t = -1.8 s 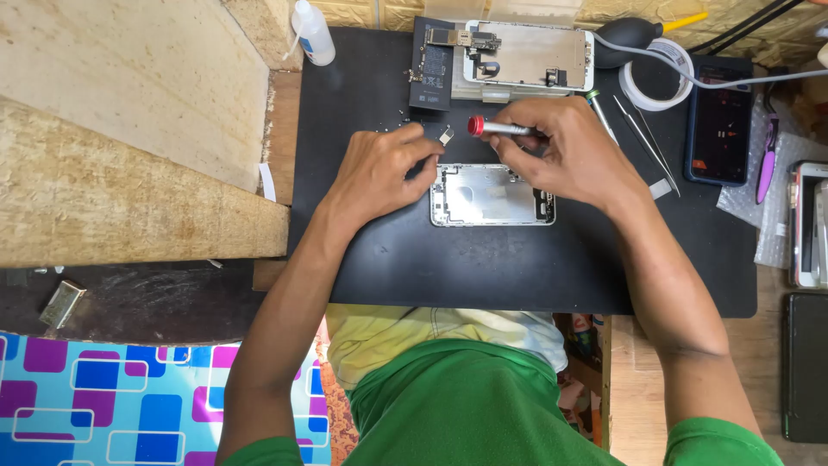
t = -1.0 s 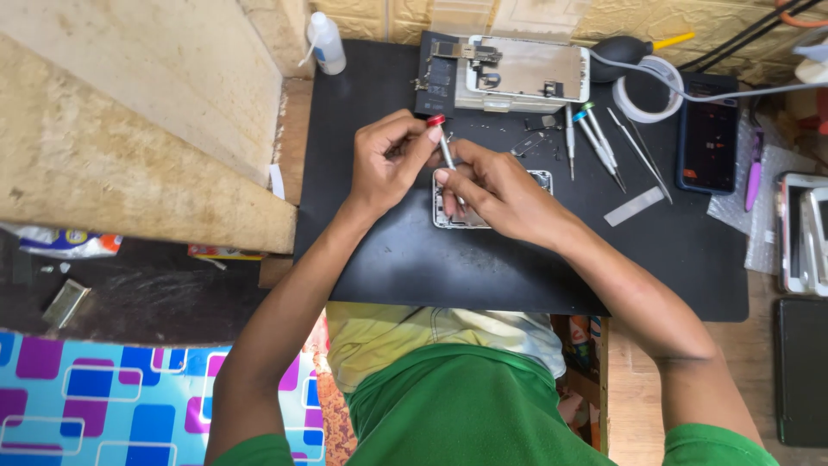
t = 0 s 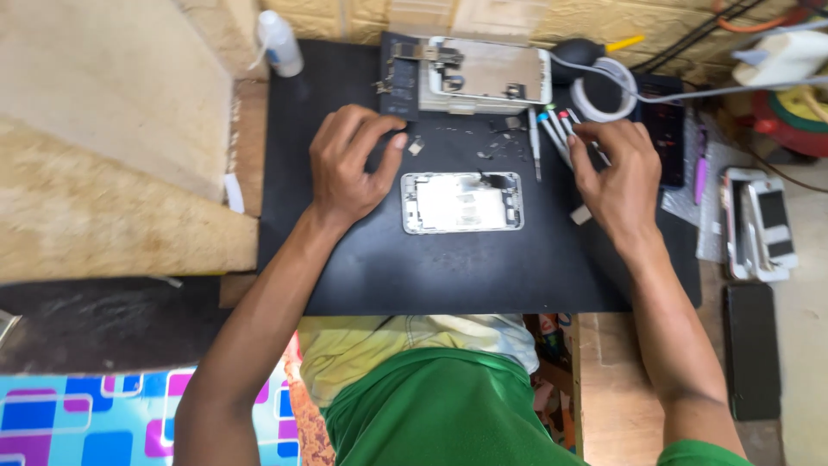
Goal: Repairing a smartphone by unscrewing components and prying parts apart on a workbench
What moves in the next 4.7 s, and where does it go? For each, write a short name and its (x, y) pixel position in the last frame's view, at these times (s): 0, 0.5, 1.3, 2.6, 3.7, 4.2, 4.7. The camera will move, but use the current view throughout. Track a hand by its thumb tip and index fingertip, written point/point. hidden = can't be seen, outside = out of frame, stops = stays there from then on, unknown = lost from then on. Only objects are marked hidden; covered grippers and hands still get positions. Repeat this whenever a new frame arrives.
small two-hole metal camera bracket: hidden hidden hidden hidden hidden (445, 140) (419, 155)
left hand: (403, 134)/(404, 125) (386, 126)/(392, 114) stops
right hand: (573, 138)/(574, 129) (432, 189)/(419, 177) (423, 182)/(412, 182) (422, 188)/(415, 180) (426, 185)/(421, 176) (453, 141)/(452, 137) (424, 152)/(420, 150)

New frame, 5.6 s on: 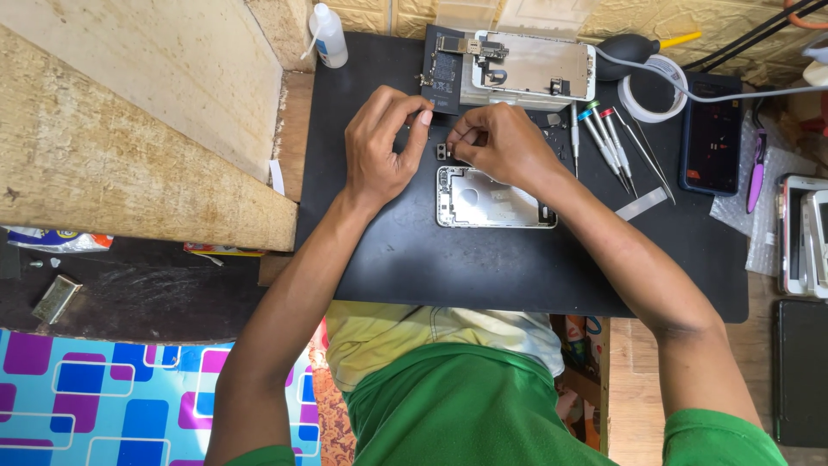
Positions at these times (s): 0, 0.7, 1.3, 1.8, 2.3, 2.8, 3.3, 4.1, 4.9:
left hand: (425, 111)/(432, 107) (425, 110)/(432, 106) (424, 109)/(433, 107) (424, 108)/(433, 106) (424, 108)/(433, 106) (424, 107)/(433, 105) (428, 111)/(434, 109) (444, 123)/(449, 123) (448, 125)/(453, 124)
right hand: (455, 152)/(453, 148) (465, 148)/(460, 145) (457, 161)/(451, 147) (451, 160)/(447, 148) (445, 159)/(440, 147) (444, 157)/(441, 144) (543, 189)/(538, 172) (569, 194)/(566, 179) (570, 206)/(568, 195)

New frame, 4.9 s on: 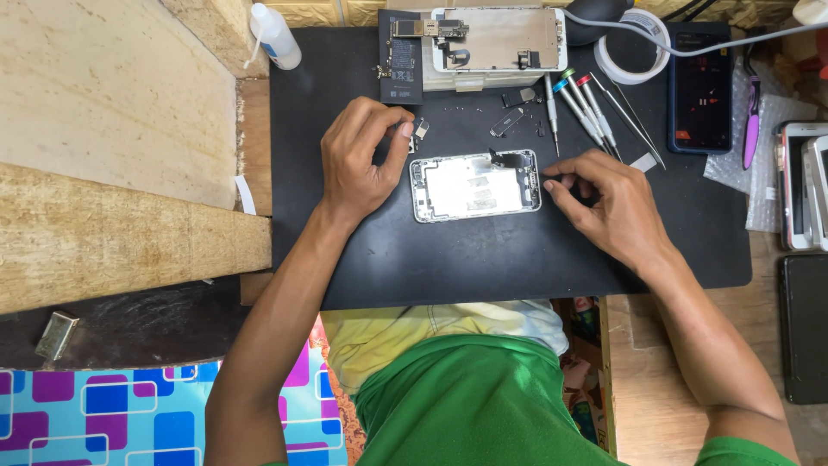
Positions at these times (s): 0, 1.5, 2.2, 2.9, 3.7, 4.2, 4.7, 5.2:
open silver phone housing: (475, 185) (475, 185) (475, 185) (475, 185) (473, 188) (458, 206) (460, 196) (465, 210)
left hand: (406, 121)/(412, 119) (426, 135)/(431, 128) (478, 190)/(491, 158) (460, 174)/(471, 149) (383, 128)/(409, 114) (397, 137)/(415, 125) (410, 235)/(401, 203) (431, 279)/(423, 248)
right hand: (552, 187)/(548, 176) (531, 184)/(532, 155) (530, 191)/(534, 149) (544, 178)/(542, 147) (476, 229)/(469, 151) (479, 235)/(448, 168) (519, 211)/(523, 142) (507, 188)/(503, 143)

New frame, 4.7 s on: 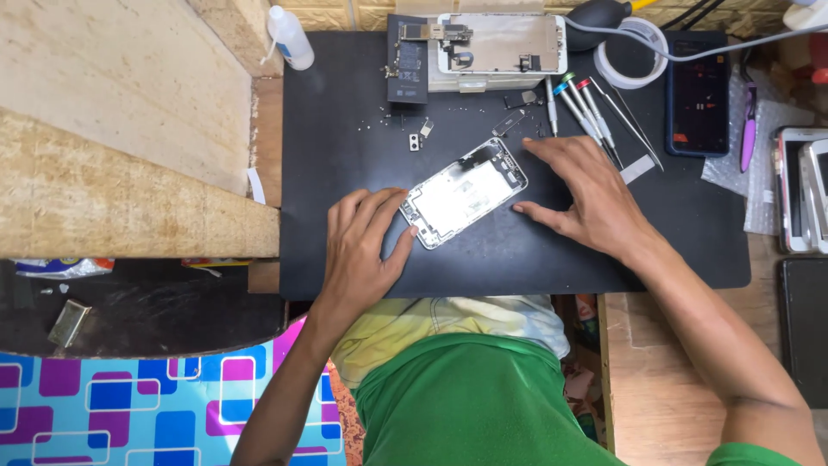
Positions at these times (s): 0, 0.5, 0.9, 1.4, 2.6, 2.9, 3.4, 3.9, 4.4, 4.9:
red-capped silver screwdriver: (596, 115) (596, 115) (596, 115) (596, 115) (595, 107) (596, 108) (605, 110) (650, 152) (524, 191) (519, 194)
open silver phone housing: (463, 193) (468, 205) (468, 207) (468, 207) (468, 207) (468, 207) (468, 207) (468, 207) (468, 207) (473, 213)
left hand: (414, 228)/(406, 196) (434, 271)/(426, 240) (439, 253)/(427, 221) (450, 213)/(450, 187) (449, 215)/(448, 193) (450, 216)/(447, 194) (448, 216)/(447, 192) (444, 213)/(448, 190) (444, 219)/(450, 196) (469, 250)/(453, 204)
right hand: (520, 208)/(524, 141) (509, 185)/(505, 141) (530, 165)/(527, 136) (603, 138)/(602, 120) (585, 125)/(600, 111) (584, 125)/(604, 110) (598, 120)/(607, 112) (633, 147)/(652, 149) (537, 204)/(522, 172) (499, 207)/(512, 201)

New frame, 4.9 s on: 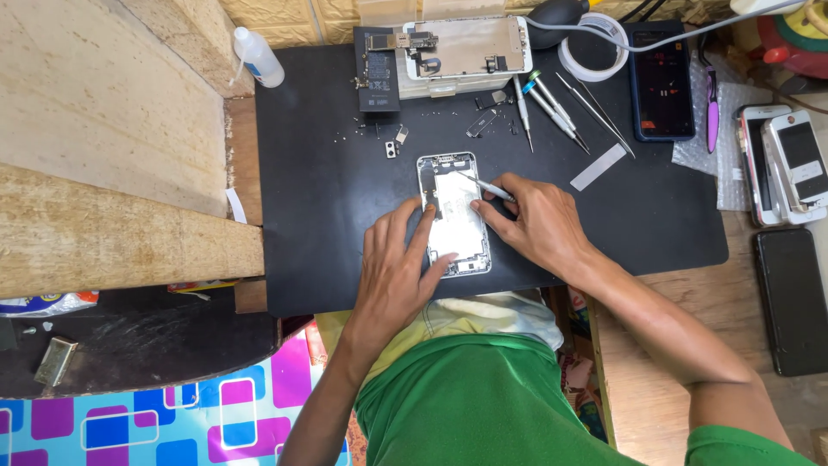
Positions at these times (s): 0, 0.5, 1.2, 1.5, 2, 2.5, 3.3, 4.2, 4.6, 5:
red-capped silver screwdriver: (498, 193) (507, 191) (534, 182) (529, 182) (505, 187) (498, 194) (480, 181) (454, 188) (461, 190) (450, 192)
open silver phone housing: (454, 215) (455, 215) (464, 203) (465, 203) (467, 208) (476, 217) (468, 204) stops
left hand: (453, 253)/(433, 209) (459, 279)/(435, 209) (475, 261)/(440, 197) (476, 264)/(441, 199) (486, 269)/(450, 210) (479, 274)/(457, 221) (438, 227)/(402, 186) stops
right hand: (480, 207)/(492, 200) (490, 201)/(490, 195) (511, 187)/(509, 186) (507, 185)/(505, 185) (492, 199)/(494, 192) (499, 201)/(492, 190) (476, 185)/(469, 177) (458, 193)/(455, 189) (454, 197)/(452, 190) (450, 197)/(449, 197)

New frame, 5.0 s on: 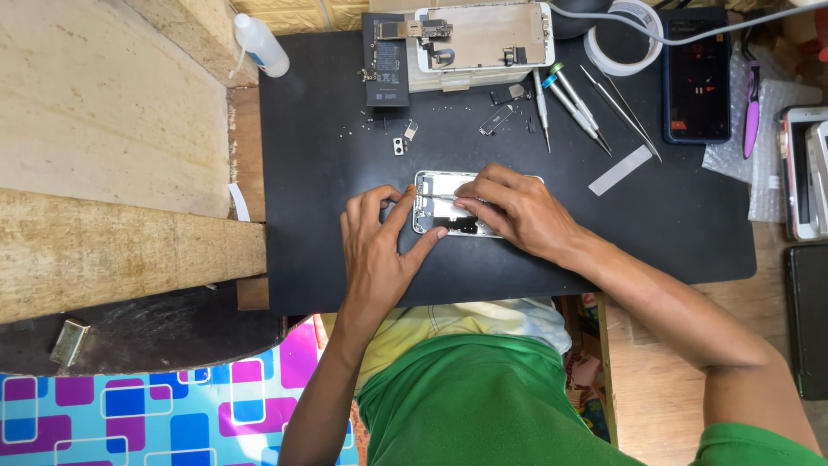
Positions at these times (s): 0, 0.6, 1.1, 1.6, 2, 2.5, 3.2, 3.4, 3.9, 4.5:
red-capped silver screwdriver: (459, 198) (472, 197) (474, 197) (476, 196) (478, 196) (490, 163) (491, 181) (491, 186) (492, 199) (468, 211)
right hand: (459, 201)/(459, 200) (453, 197)/(454, 200) (454, 198)/(458, 195) (456, 201)/(457, 191) (458, 203)/(459, 191) (482, 164)/(470, 153) (493, 140)/(455, 134) (492, 138)/(460, 135) (467, 204)/(462, 202) (459, 211)/(457, 213)

